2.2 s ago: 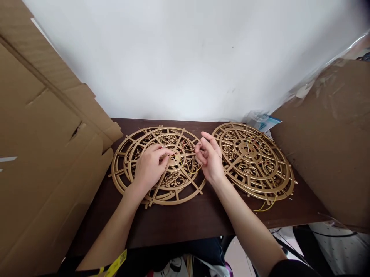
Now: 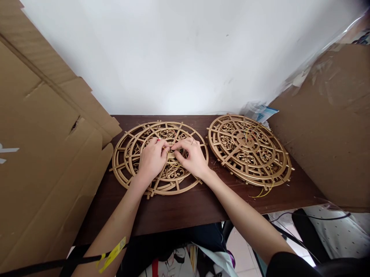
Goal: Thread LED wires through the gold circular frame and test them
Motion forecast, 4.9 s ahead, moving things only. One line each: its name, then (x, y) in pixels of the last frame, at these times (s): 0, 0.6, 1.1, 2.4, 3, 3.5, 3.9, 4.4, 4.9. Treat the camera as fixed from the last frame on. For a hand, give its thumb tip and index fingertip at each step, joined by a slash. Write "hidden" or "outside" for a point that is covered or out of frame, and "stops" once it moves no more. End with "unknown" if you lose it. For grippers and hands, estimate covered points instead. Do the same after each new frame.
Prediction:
red cylindrical battery tester: (158, 142) (161, 147) (162, 148) (160, 147) (160, 148) (157, 145) (156, 144) (163, 149) (167, 146)
thin LED wires: (171, 148) (170, 148) (170, 148) (171, 147) (174, 144) (175, 141) (175, 141) (180, 145) (181, 149)
left hand: (166, 148)/(169, 149) (166, 150)/(170, 147) (165, 149)/(173, 147) (168, 148)/(168, 149) (169, 149)/(168, 150) (167, 141)/(167, 149) (168, 140)/(167, 143) (178, 152)/(177, 149) (178, 158)/(177, 158)
right hand: (176, 152)/(171, 152) (172, 157)/(168, 158) (170, 158)/(166, 157) (176, 152)/(167, 152) (183, 148)/(172, 142) (188, 149)/(177, 134) (186, 148)/(177, 135) stops

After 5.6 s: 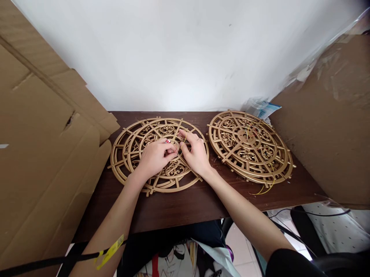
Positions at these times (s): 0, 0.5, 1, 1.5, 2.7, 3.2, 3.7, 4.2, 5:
red cylindrical battery tester: (166, 143) (164, 147) (161, 146) (160, 145) stops
thin LED wires: (180, 145) (182, 141) (185, 139) (176, 141) stops
left hand: (176, 154)/(174, 156) (177, 149)/(175, 153) (176, 147)/(175, 150) (175, 144)/(174, 145) (175, 142)/(175, 141) (174, 139)/(173, 139) (174, 141)/(174, 139) stops
right hand: (184, 144)/(177, 131) (190, 138)/(185, 130) (200, 134)/(199, 130) (177, 141)/(174, 143) (175, 143)/(173, 144) (173, 146)/(171, 146) (173, 144)/(173, 142) stops

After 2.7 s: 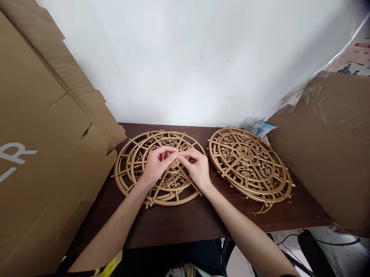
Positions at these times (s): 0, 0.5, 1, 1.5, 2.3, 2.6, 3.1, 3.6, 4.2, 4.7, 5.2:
red cylindrical battery tester: (163, 156) (161, 156) (162, 156) (162, 156) (162, 156) (163, 156) (161, 149) (171, 154) stops
left hand: (178, 154)/(178, 154) (177, 152)/(176, 151) (177, 154)/(177, 152) (177, 154)/(178, 151) (177, 154)/(178, 153) (178, 154)/(178, 153) (169, 148)/(166, 140) (179, 155)/(180, 150) stops

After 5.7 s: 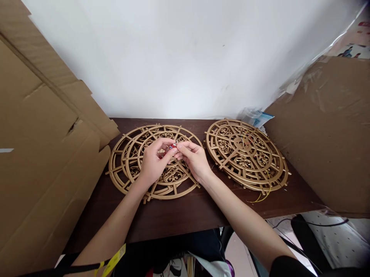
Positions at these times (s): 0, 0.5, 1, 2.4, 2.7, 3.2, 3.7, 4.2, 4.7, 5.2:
red cylindrical battery tester: (169, 147) (169, 149) (169, 148) (155, 163) (155, 162) (157, 163) (157, 164) (157, 162) (159, 158) (159, 158)
thin LED wires: (177, 146) (177, 147) (177, 146) (162, 159) (162, 160) (163, 158) stops
left hand: (177, 151)/(176, 146) (177, 151)/(177, 143) (177, 151)/(178, 144) (159, 139)/(155, 140) (158, 139)/(153, 141) (157, 139)/(152, 141) (159, 139)/(153, 140) (160, 139)/(156, 141) (158, 136)/(160, 141) (160, 137)/(159, 142)
right hand: (178, 147)/(177, 147) (177, 146)/(177, 147) (177, 147)/(177, 148) (157, 176)/(160, 176) (159, 172)/(163, 175) (161, 171)/(164, 175) (161, 172)/(164, 174) (163, 175)/(155, 169) (162, 175)/(158, 173) (162, 176)/(158, 172)

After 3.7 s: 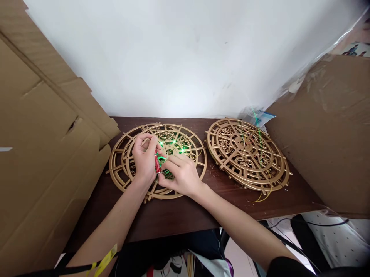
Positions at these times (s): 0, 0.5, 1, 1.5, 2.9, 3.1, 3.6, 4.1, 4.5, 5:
left hand: (159, 137)/(153, 138) (160, 137)/(156, 139) (157, 134)/(159, 140) stops
right hand: (161, 171)/(164, 172) (163, 173)/(155, 168) (162, 174)/(158, 171) stops

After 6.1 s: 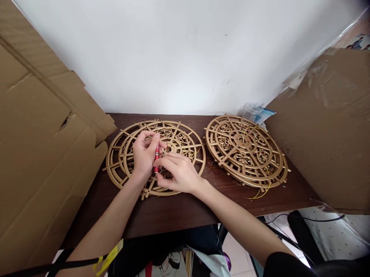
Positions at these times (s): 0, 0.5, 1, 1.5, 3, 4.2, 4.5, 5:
left hand: (162, 135)/(158, 138) (162, 135)/(159, 138) (162, 135)/(158, 138) (166, 137)/(161, 140) (168, 140)/(164, 144) (155, 133)/(152, 136) (156, 134)/(153, 137) (158, 134)/(155, 138)
right hand: (160, 172)/(154, 168) (160, 172)/(155, 168) (160, 172)/(154, 168) (157, 175)/(154, 172) (154, 176)/(155, 179) (159, 171)/(159, 173) (159, 170)/(157, 170) (160, 171)/(156, 168)

